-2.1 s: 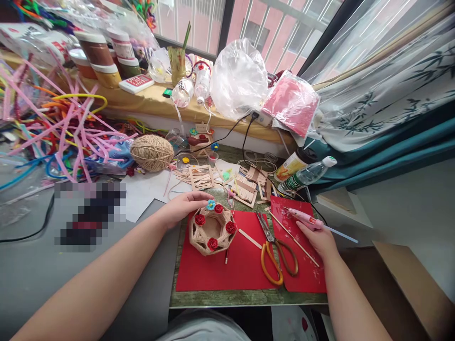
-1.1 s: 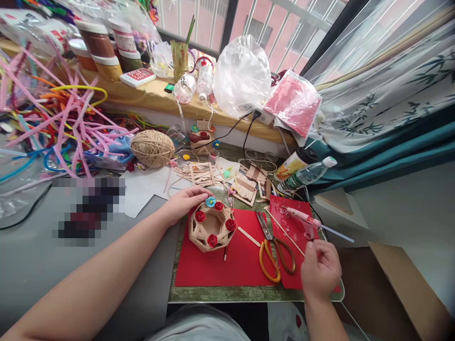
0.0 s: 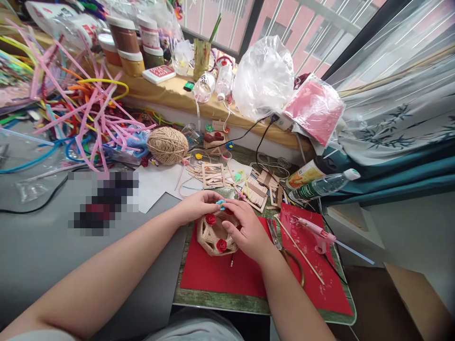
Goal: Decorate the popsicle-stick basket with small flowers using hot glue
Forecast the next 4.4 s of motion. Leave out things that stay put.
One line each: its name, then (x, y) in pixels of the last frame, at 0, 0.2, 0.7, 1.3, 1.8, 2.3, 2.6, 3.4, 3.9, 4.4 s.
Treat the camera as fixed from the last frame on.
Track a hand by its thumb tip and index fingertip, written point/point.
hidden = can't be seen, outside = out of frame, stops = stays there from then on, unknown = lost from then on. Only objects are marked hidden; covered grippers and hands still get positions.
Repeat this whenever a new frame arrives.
left hand: (226, 209)/(225, 203) (226, 209)/(225, 204) (225, 208)/(226, 208) (225, 207)/(224, 205) (213, 184)/(211, 188) (209, 190)/(211, 192) (212, 188)/(212, 192) (209, 265)/(218, 217) (216, 237)/(221, 217) (213, 229)/(208, 204)
right hand: (223, 223)/(221, 204) (223, 223)/(220, 204) (228, 221)/(227, 200) (233, 218)/(230, 203) (263, 204)/(255, 198) (251, 263)/(248, 255) (238, 262)/(251, 234) (220, 262)/(245, 217) (233, 251)/(246, 219) (237, 247)/(247, 218)

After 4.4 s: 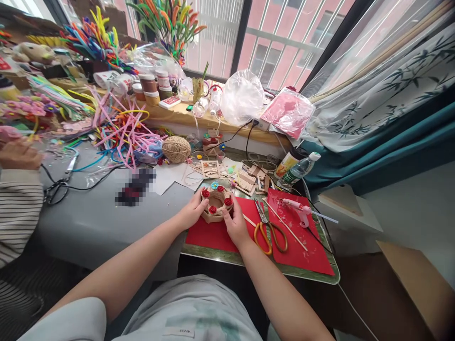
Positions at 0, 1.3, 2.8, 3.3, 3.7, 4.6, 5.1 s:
left hand: (208, 199)/(205, 186) (202, 199)/(201, 188) (208, 218)/(200, 184) (210, 217)/(202, 182) (208, 213)/(196, 180) (212, 215)/(206, 185) (209, 209)/(206, 186)
right hand: (225, 210)/(233, 193) (237, 209)/(239, 202) (225, 215)/(236, 195) (233, 213)/(235, 201) (230, 215)/(233, 197) (233, 215)/(233, 204) (234, 218)/(233, 209)

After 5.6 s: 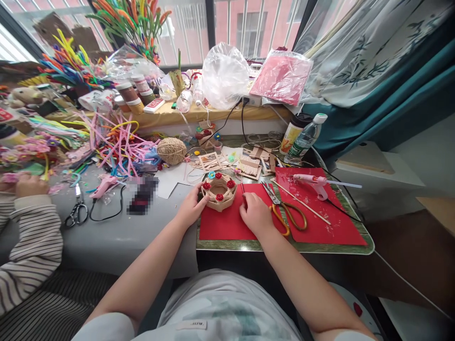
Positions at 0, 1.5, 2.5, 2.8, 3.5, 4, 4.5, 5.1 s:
left hand: (209, 195)/(207, 183) (214, 207)/(206, 180) (205, 204)/(203, 182) (214, 207)/(205, 180) (206, 193)/(205, 185) (214, 208)/(208, 167) (217, 208)/(215, 174) (212, 182)/(211, 173)
right hand: (245, 204)/(241, 197) (234, 208)/(235, 187) (235, 211)/(235, 188) (241, 203)/(237, 191) (238, 207)/(235, 205) (219, 207)/(234, 168) (218, 209)/(235, 169) (219, 202)/(232, 172)

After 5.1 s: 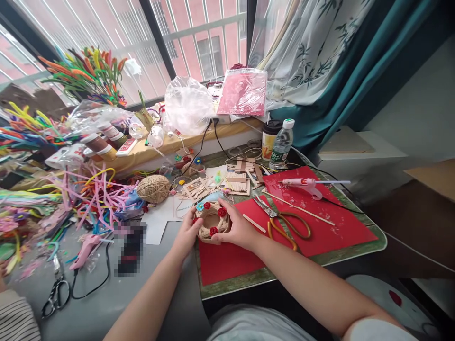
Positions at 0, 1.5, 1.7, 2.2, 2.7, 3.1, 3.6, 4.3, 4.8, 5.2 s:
popsicle-stick basket with flowers: (212, 222) (210, 226) (210, 223) (208, 227) stops
small green flower: (218, 178) (218, 178) (218, 178) (218, 178) (218, 178) (218, 178) (220, 175) (207, 221) (204, 216) (203, 218)
left hand: (200, 217)/(199, 205) (206, 227)/(197, 214) (205, 228)/(197, 214) (197, 227)/(194, 213) (180, 199)/(181, 201) (190, 205)/(195, 202) (192, 206)/(197, 204) (196, 229)/(190, 222) (198, 226)/(187, 215) (193, 224)/(190, 213)
right hand: (212, 239)/(220, 199) (211, 228)/(215, 204) (211, 227)/(214, 203) (211, 228)/(221, 200) (240, 246)/(231, 242) (247, 230)/(242, 230) (214, 183)/(212, 185) (193, 219)/(196, 218) (196, 222)/(198, 223) (197, 225)/(199, 225)

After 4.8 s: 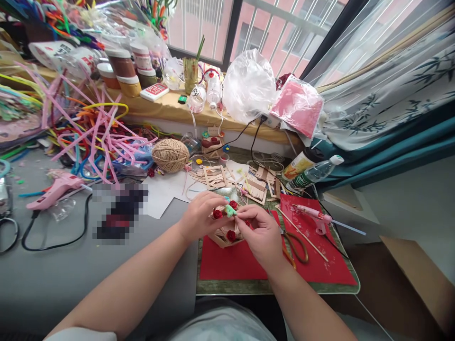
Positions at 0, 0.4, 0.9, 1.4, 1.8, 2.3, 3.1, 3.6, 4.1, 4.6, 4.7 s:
yellow-handled scissors: (288, 238) (288, 238) (288, 238) (292, 240) (299, 243) (283, 272) (264, 265) (261, 263) (258, 263) (281, 260) (288, 247)
small green flower: (230, 210) (227, 211) (227, 205) (225, 202) (226, 200) (229, 209) (240, 228) (238, 226) (237, 228) (229, 215) (225, 208)
left hand: (231, 220)/(229, 205) (226, 216)/(236, 205) (230, 212)/(234, 201) (230, 211)/(230, 200) (227, 206)/(227, 198) (232, 215)/(237, 208) (240, 232)/(250, 226) (237, 232)/(248, 225) (236, 232)/(245, 226) (230, 220)/(237, 210) (227, 213)/(232, 201)
right hand: (238, 217)/(240, 219) (237, 220)/(238, 222) (284, 236)/(279, 226) (291, 254)/(289, 236) (293, 256)/(293, 241) (262, 278)/(252, 272) (250, 272)/(242, 267) (248, 261)/(245, 271) (245, 261)/(243, 273) (276, 263)/(260, 265) (275, 245)/(273, 250)

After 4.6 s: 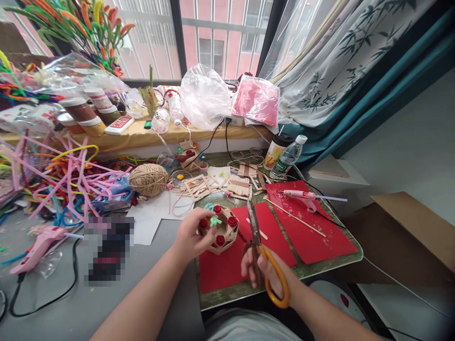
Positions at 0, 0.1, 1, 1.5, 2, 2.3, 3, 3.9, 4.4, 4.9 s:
popsicle-stick basket with flowers: (220, 230) (220, 230) (212, 226) (218, 208) (224, 202) (213, 212) stops
yellow-handled scissors: (261, 252) (270, 236) (274, 219) stops
small green flower: (215, 222) (210, 215) (187, 202) (174, 198) (178, 198) (183, 199) (193, 205) (232, 237) (237, 241) (225, 246)
left hand: (212, 227)/(214, 215) (207, 221)/(209, 208) (188, 201)/(193, 199) (174, 198)/(179, 193) (182, 199)/(179, 193) (181, 199)/(188, 190) (196, 206)/(193, 200) (229, 245)/(232, 236) (230, 246)/(233, 243) (197, 208)/(194, 196)
right hand: (258, 255)/(251, 262) (259, 238)/(263, 243) (227, 241)/(232, 211) (236, 229)/(223, 222) (239, 209)/(242, 194) (229, 213)/(231, 203) (226, 220)/(229, 204) (235, 234)/(234, 231) (238, 237)/(236, 236) (231, 245)/(228, 245)

